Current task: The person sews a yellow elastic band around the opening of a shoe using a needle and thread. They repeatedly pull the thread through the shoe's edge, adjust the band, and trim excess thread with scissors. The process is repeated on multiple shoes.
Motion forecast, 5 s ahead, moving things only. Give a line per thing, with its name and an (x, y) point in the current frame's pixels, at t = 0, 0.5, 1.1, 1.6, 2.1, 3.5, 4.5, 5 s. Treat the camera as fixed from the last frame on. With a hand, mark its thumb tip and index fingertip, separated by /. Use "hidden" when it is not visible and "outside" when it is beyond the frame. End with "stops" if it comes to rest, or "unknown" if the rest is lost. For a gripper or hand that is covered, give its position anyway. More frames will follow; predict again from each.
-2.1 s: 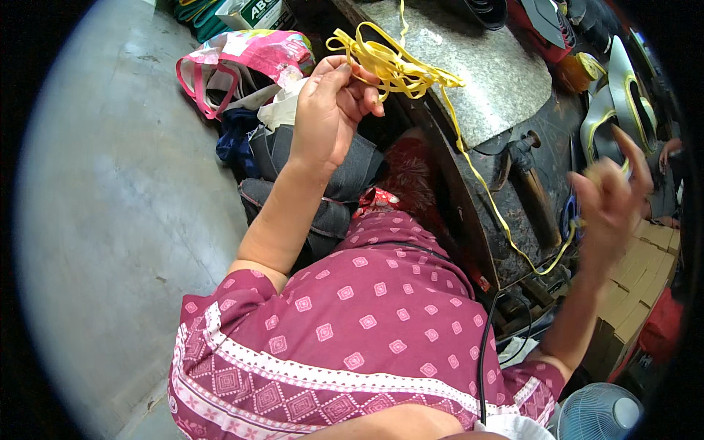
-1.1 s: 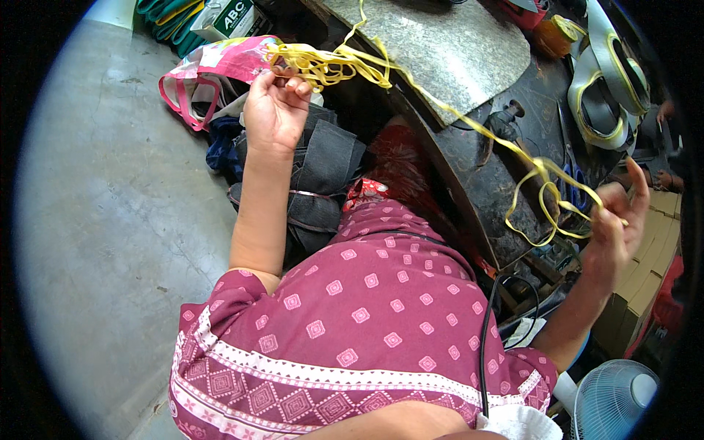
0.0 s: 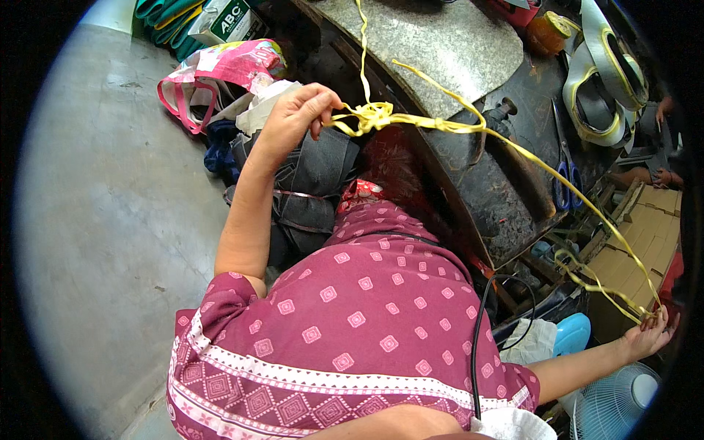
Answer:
yellow elastic band: (376, 115) (449, 133) (461, 127) (470, 150) (438, 107) (440, 104) (493, 124) (451, 118)
left hand: (326, 95)/(336, 105) (441, 130)/(435, 121) (455, 133)/(456, 132) (469, 158)/(466, 149) (433, 106)/(437, 100) (320, 99)/(304, 90) (509, 131)/(510, 124) (466, 113)/(469, 110)
right hand: (664, 315)/(673, 313) (660, 315)/(668, 314) (659, 296)/(661, 290) unknown

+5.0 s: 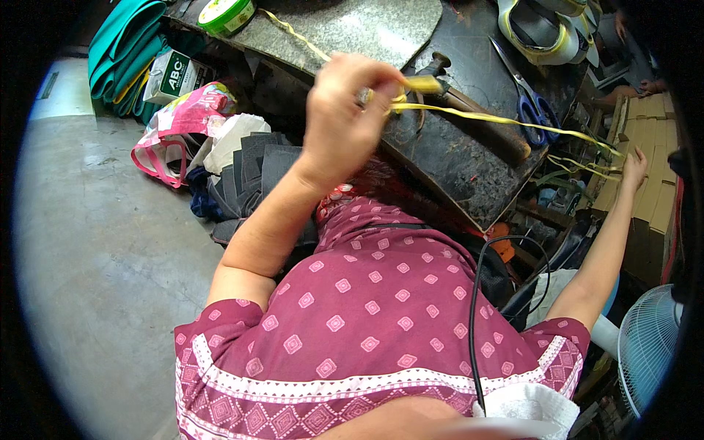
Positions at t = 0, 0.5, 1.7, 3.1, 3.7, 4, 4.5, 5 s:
yellow elastic band: (407, 95) (344, 88) (279, 93) (369, 131) (338, 130) (332, 114) (299, 108) (299, 108)
left hand: (390, 85)/(391, 81) (205, 94)/(213, 88) (193, 92)/(206, 85) (362, 102)/(364, 71) (427, 122)/(438, 101) (434, 117)/(445, 96) (581, 110)/(567, 89) (428, 50)/(434, 27)
right hand: (629, 154)/(637, 150) (635, 167)/(640, 167) (624, 168)/(619, 165) (575, 137)/(578, 152) (610, 142)/(632, 137) (633, 106)/(641, 104) unknown

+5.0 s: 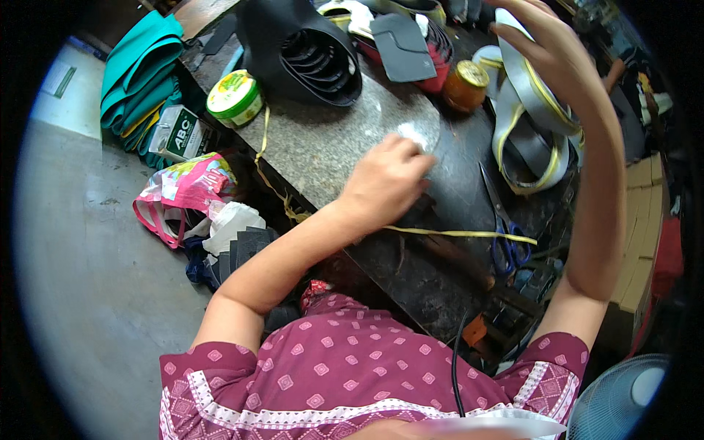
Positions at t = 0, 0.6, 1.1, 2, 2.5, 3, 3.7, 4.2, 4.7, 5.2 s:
grey shoe upper with yellow edge: (409, 8) (393, 1) (422, 26) (535, 197) (340, 159) (330, 144) (345, 150) (357, 163) (362, 160) (371, 150)
stack of black shoe uppers: (299, 53) (299, 53) (299, 53) (355, 50) (324, 88) stops
left hand: (420, 185)/(430, 163) (402, 175)/(400, 154) (401, 169)/(398, 153) (357, 74)/(339, 31) (277, 148)/(262, 122) (383, 224)/(374, 182) (381, 213)/(375, 186) (380, 216)/(375, 198) (383, 216)/(370, 189) (368, 322)/(374, 281)
right hand: (513, 41)/(505, 3) (449, 20)/(441, 4) outside (584, 336)/(601, 303) (392, 211)/(381, 160) (404, 211)/(442, 144) (407, 221)/(416, 186) (392, 223)/(441, 153) (396, 222)/(431, 153) (441, 183)/(451, 141)

